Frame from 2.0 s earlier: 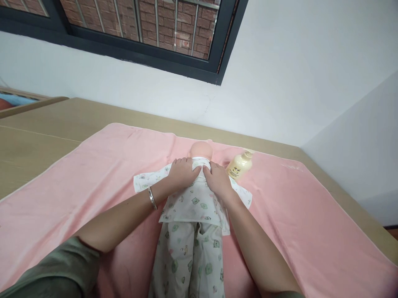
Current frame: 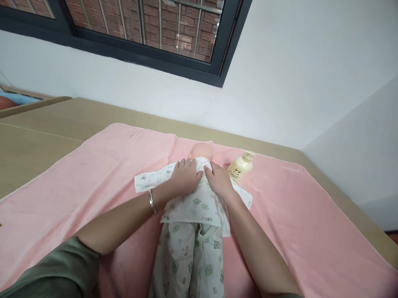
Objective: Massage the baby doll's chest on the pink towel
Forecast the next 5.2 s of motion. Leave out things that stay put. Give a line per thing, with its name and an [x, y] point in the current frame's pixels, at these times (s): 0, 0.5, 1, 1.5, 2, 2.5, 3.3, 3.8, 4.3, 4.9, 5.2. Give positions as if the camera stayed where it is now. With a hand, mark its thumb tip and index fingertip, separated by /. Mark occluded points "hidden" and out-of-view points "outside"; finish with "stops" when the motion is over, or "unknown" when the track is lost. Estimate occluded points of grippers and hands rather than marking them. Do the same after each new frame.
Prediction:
left hand: [199, 170]/[194, 163] [200, 171]/[196, 164] [198, 167]/[193, 162] [200, 168]/[193, 166] [200, 173]/[194, 166] [201, 174]/[196, 164] [200, 168]/[194, 167] [193, 158]/[196, 155] [212, 134]/[209, 125] [231, 137]/[239, 145] [227, 137]/[234, 145]
right hand: [206, 165]/[206, 164] [206, 168]/[207, 163] [204, 172]/[206, 168] [205, 171]/[207, 166] [208, 166]/[208, 168] [208, 164]/[207, 170] [206, 166]/[207, 163] [202, 170]/[202, 159] [195, 177]/[193, 166] [244, 159]/[239, 148] [243, 158]/[239, 151]

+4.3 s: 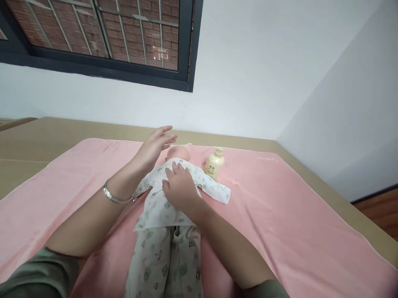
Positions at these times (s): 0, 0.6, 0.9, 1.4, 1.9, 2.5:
left hand: [170, 134]/[172, 126] [197, 136]/[209, 142] [193, 136]/[203, 143] [165, 145]/[180, 149] [149, 141]/[168, 143] [136, 147]/[163, 140]
right hand: [164, 178]/[164, 168] [212, 154]/[207, 144] [211, 153]/[208, 147] [213, 151]/[210, 148] [208, 154]/[205, 156] [115, 233]/[121, 173]

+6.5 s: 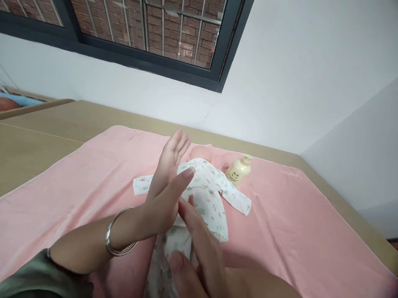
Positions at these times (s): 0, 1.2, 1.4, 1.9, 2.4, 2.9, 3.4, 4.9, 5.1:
left hand: [190, 164]/[181, 128] [189, 165]/[195, 161] [189, 167]/[196, 164] [196, 168]/[192, 169] [197, 173]/[192, 169] [197, 174]/[193, 166] [197, 173]/[192, 168] [198, 173]/[193, 169] [197, 173]/[194, 171]
right hand: [180, 243]/[194, 196] [195, 181]/[196, 177] [207, 167]/[206, 162] [203, 170]/[207, 169] [204, 168]/[204, 171] [205, 167]/[206, 172] [203, 170]/[203, 173] stops

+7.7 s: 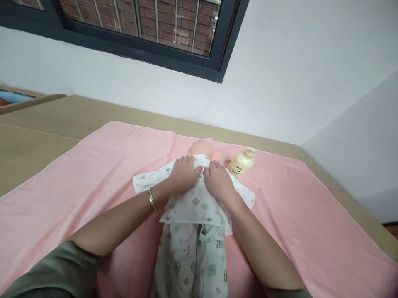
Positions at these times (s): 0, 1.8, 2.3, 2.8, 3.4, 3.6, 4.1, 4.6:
left hand: [200, 166]/[196, 165] [193, 163]/[192, 164] [195, 165]/[194, 168] [197, 168]/[195, 168] [199, 174]/[199, 172] [194, 163]/[191, 166] [195, 168]/[190, 166] [190, 161]/[186, 163]
right hand: [206, 167]/[207, 164] [204, 168]/[203, 164] [201, 170]/[203, 165] [205, 165]/[203, 165] [205, 166]/[207, 164] [201, 173]/[205, 164] [204, 166]/[203, 159] [195, 172]/[196, 161]

